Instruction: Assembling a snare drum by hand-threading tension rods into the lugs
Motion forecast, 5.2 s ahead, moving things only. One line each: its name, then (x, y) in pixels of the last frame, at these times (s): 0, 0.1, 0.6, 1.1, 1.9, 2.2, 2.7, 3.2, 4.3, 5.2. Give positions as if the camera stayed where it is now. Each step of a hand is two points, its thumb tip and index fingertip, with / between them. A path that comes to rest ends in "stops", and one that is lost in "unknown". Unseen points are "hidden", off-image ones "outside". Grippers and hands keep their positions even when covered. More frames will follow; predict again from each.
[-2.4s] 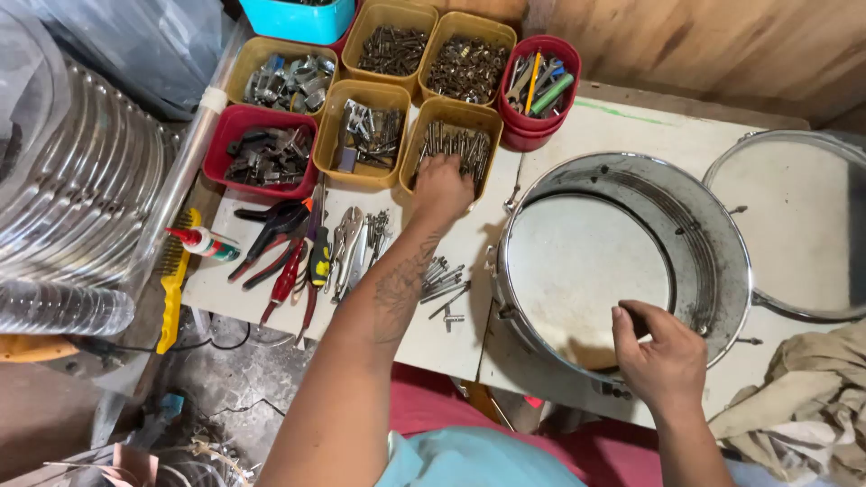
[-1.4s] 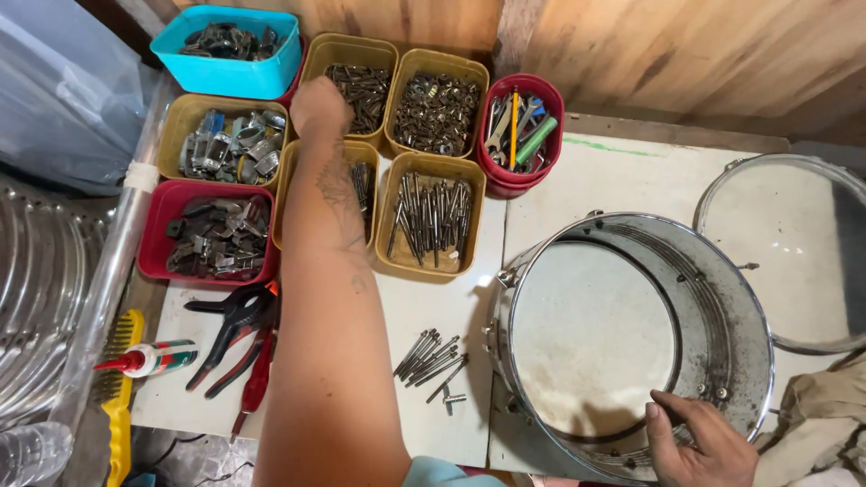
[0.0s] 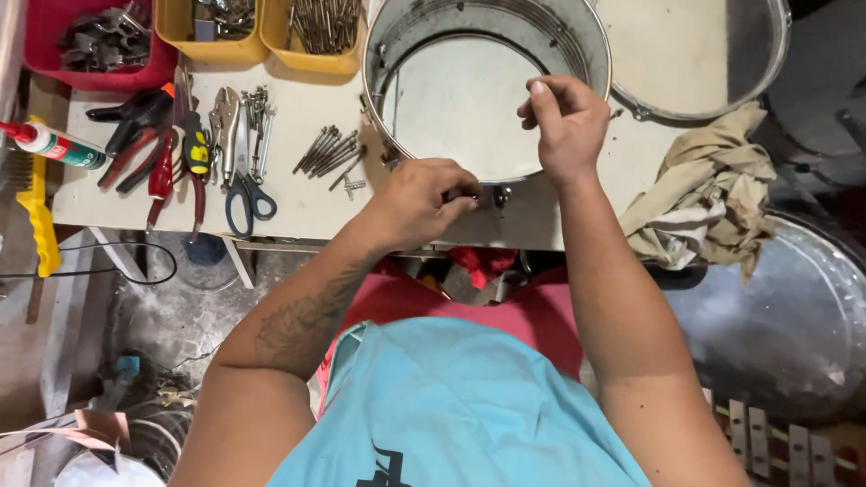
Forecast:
metal snare drum shell: (487, 78) (487, 82) (501, 84) (502, 91) (473, 95) (471, 96) (471, 96) (464, 93) (459, 92) (470, 93)
left hand: (475, 201)/(481, 192) (484, 201)/(489, 192) (490, 195)/(492, 183) (456, 181)/(461, 177) (291, 169)/(292, 157) (361, 149)/(362, 137) (400, 157)/(404, 148) (411, 164)/(416, 152) (409, 165)/(414, 158) (420, 178)/(418, 169)
right hand: (537, 86)/(528, 88) (533, 84)/(524, 85) (525, 86)/(515, 89) (524, 88)/(514, 89) (581, 136)/(588, 93) (441, 174)/(451, 119) (456, 184)/(445, 142) (427, 169)/(417, 140) (424, 159)/(415, 147) (407, 164)/(417, 155)

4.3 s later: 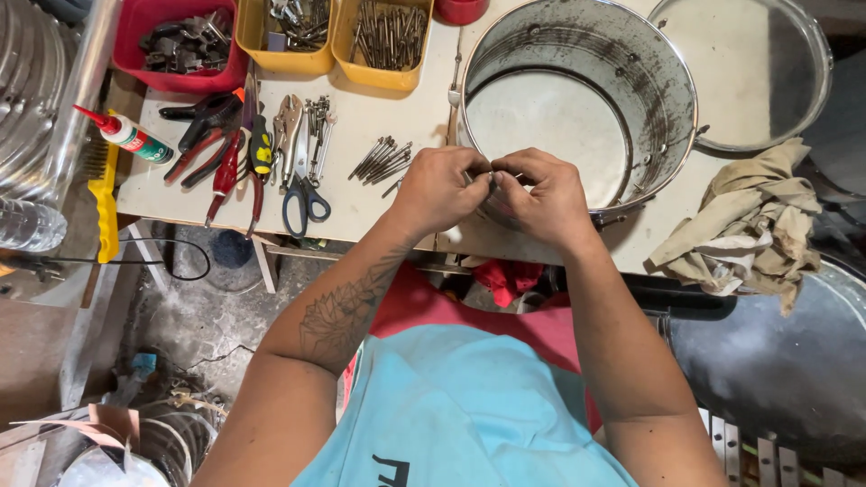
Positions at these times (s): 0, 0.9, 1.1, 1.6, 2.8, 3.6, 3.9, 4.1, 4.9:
left hand: (485, 178)/(489, 171) (486, 192)/(483, 183) (478, 195)/(482, 188) (478, 197)/(478, 186) (477, 194)/(478, 189) (473, 190)/(479, 185) (472, 194)/(481, 185) (474, 188)/(479, 178) (468, 197)/(480, 178)
right hand: (499, 173)/(492, 162) (485, 177)/(495, 169) stops

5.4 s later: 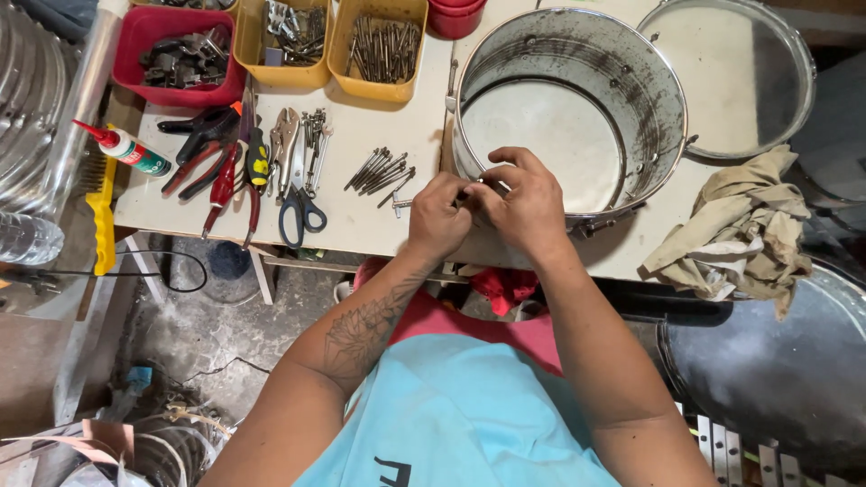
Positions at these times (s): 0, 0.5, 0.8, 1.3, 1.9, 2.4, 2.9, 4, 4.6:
bunch of loose tension rods: (379, 173) (379, 173) (379, 173) (379, 173) (379, 173) (379, 173) (379, 173) (350, 147) (343, 147)
T-shaped metal drum key: (399, 204) (399, 204) (399, 204) (399, 204) (399, 204) (399, 204) (399, 204) hidden (361, 177)
left hand: (463, 200)/(475, 191) (466, 201)/(473, 190) (467, 204)/(473, 189) (471, 196)/(472, 191) (469, 206)/(454, 187) (496, 308)/(507, 268) (397, 229)/(388, 217) (372, 160)/(366, 139) (347, 161)/(336, 148)
right hand: (476, 189)/(484, 179) (479, 190)/(486, 176) (474, 189)/(475, 178) (468, 185)/(485, 175) (484, 240)/(486, 217) (524, 234)/(452, 235) (647, 250)/(596, 222) (551, 275)/(537, 260) (560, 278)/(547, 264)

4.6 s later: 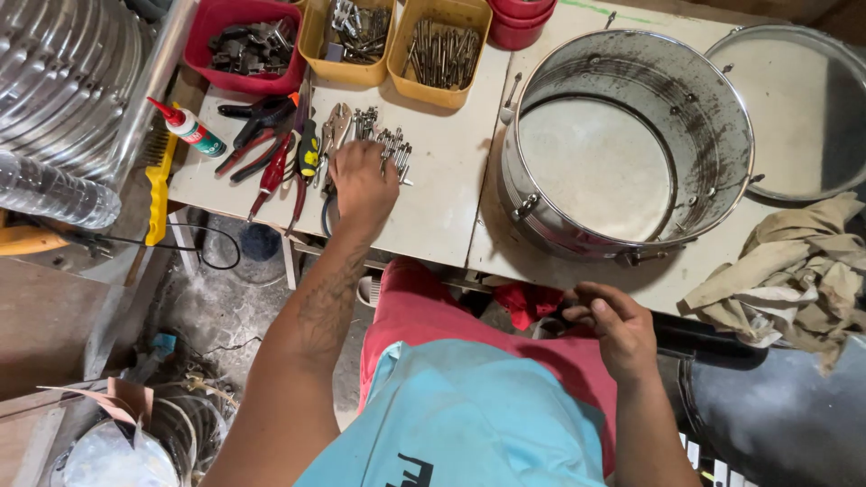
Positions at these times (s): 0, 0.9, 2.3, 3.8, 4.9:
left hand: (394, 162)/(384, 148) (485, 222)/(472, 226) (489, 237)/(481, 226) (491, 238)/(483, 229) (492, 245)/(485, 237)
right hand: (596, 304)/(583, 288) (539, 285)/(538, 284) (760, 189)/(744, 188) (677, 259)/(679, 250) (646, 252)/(664, 239)

